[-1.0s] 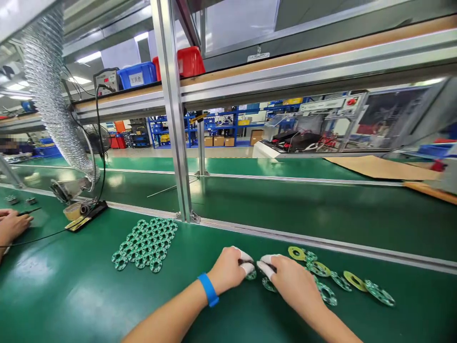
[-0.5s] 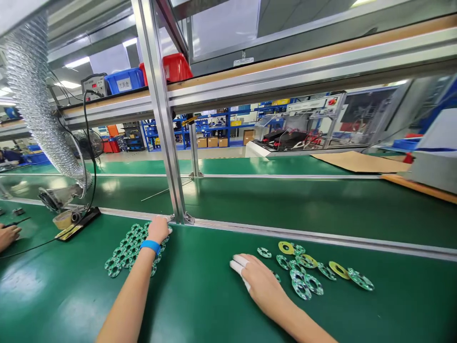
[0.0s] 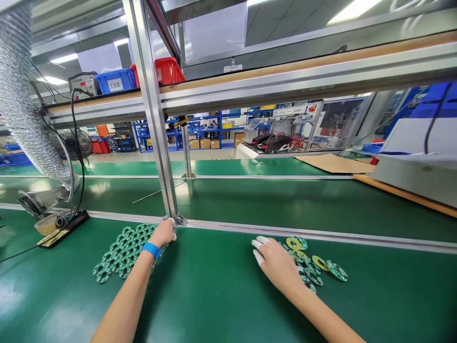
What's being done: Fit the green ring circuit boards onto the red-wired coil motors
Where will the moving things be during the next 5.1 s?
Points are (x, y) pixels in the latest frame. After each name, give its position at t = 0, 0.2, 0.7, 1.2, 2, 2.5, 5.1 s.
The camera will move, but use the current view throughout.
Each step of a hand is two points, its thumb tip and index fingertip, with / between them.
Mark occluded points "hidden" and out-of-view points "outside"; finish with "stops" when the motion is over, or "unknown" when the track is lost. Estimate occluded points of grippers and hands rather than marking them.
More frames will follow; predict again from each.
strip of green ring circuit boards: (161, 248) (201, 251) (221, 242) (232, 253) (236, 261) (230, 267) hidden
left hand: (176, 235)/(177, 226) (196, 226)/(196, 215) (205, 224)/(206, 218) (219, 249)/(221, 251) (222, 255)/(227, 258) (236, 252)/(235, 256) unknown
right hand: (259, 249)/(252, 244) (237, 254)/(231, 257) (237, 253)/(235, 259) (244, 254)/(241, 256) (240, 256)/(239, 264) (235, 251)/(236, 261) unknown

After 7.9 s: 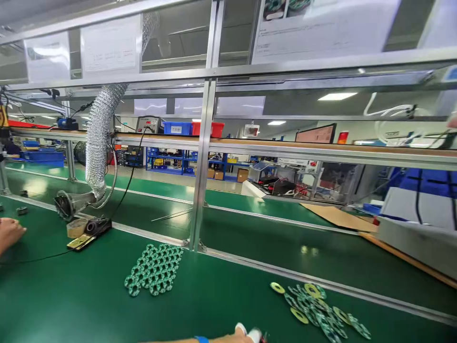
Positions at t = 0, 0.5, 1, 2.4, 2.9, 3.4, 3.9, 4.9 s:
red-wired coil motor: hidden hidden (233, 308) (252, 300) (255, 305) stops
green ring circuit board: (278, 288) (278, 288) (278, 288) (278, 288) (278, 288) (276, 284) (265, 279) (265, 286)

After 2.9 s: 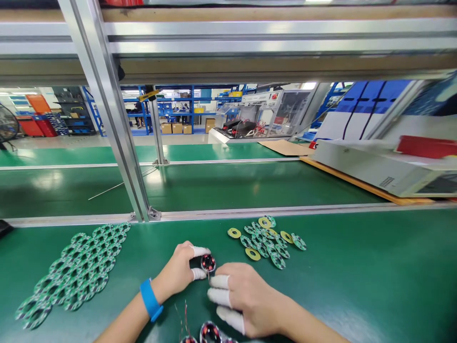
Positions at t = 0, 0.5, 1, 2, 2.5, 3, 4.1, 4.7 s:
red-wired coil motor: (208, 263) (209, 264) (209, 264) (207, 261) (207, 263) (206, 264) (206, 262) (176, 201)
green ring circuit board: (234, 232) (231, 230) (215, 242) (217, 246) (206, 257) (206, 258) (207, 259) (175, 198)
red-wired coil motor: (210, 333) (210, 333) (210, 333) (210, 333) (210, 333) (210, 333) hidden (213, 305)
left hand: (208, 274)/(212, 255) (195, 264)/(207, 242) (208, 244)/(205, 261) (214, 275)/(204, 260) (213, 271)/(203, 265) (207, 269)/(202, 264) (214, 268)/(213, 249) (191, 222)/(187, 204)
right hand: (220, 302)/(219, 303) (232, 236)/(229, 222) (220, 244)/(208, 234) (218, 254)/(215, 250) (211, 264)/(208, 254) (210, 266)/(204, 255) (235, 288)/(228, 296) (209, 311)/(202, 311)

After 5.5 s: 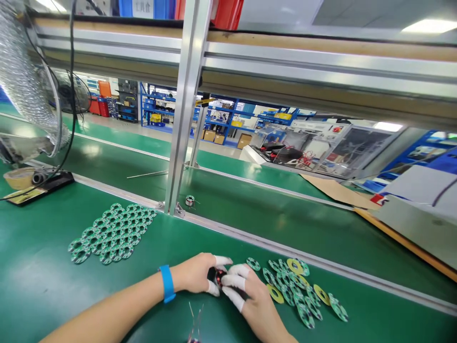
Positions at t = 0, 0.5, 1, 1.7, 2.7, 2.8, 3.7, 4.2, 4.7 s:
green ring circuit board: (253, 264) (253, 264) (253, 264) (233, 270) (233, 268) (232, 270) (225, 273) stops
left hand: (222, 299)/(237, 268) (226, 296)/(234, 272) (216, 264)/(227, 248) (230, 265)/(224, 279) (230, 300)/(219, 265) (232, 297)/(216, 267) (227, 291)/(213, 273) (229, 294)/(214, 275) (222, 288)/(214, 275)

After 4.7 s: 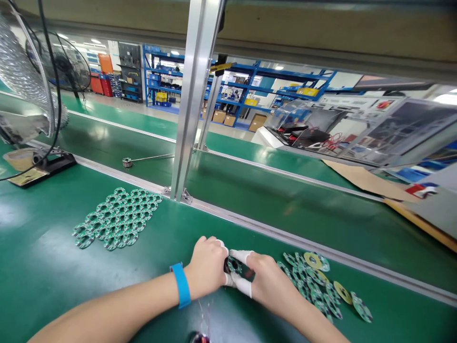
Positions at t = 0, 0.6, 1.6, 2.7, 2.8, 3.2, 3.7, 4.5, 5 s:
red-wired coil motor: (231, 266) (231, 265) (232, 267) (231, 271) (230, 270) (232, 270) (239, 275) (235, 272) (234, 268)
green ring circuit board: (235, 264) (235, 264) (236, 265) (236, 269) (236, 268) (236, 267) (241, 272) (235, 268) (236, 266)
left hand: (230, 278)/(222, 265) (232, 279)/(223, 266) (236, 287)/(225, 267) (238, 277)/(224, 271) (239, 277)/(224, 270) (242, 281)/(226, 268) (229, 275)/(234, 284) (220, 262)/(237, 246) (237, 286)/(240, 260)
right hand: (231, 275)/(228, 266) (234, 274)/(228, 264) (240, 277)/(235, 274) (236, 279)/(235, 277) (237, 279)/(235, 276) (236, 279)/(229, 260) (240, 281)/(230, 256) outside outside

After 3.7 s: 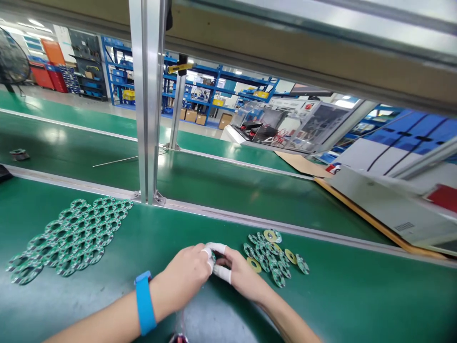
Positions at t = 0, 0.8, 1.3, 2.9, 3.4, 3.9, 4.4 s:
red-wired coil motor: (211, 264) (207, 262) (205, 258) (191, 190) (173, 191) stops
green ring circuit board: (212, 260) (207, 258) (207, 256) (192, 187) (173, 187) stops
red-wired coil motor: (179, 339) (179, 339) (179, 339) hidden (209, 261) stops
left hand: (202, 266)/(207, 273) (193, 256)/(208, 237) (209, 275)/(212, 250) (194, 203)/(192, 191) (201, 270)/(217, 238) (205, 272)/(217, 237) (205, 270)/(217, 253)
right hand: (211, 269)/(203, 248) (235, 318)/(223, 323) (229, 326)/(217, 326) unknown

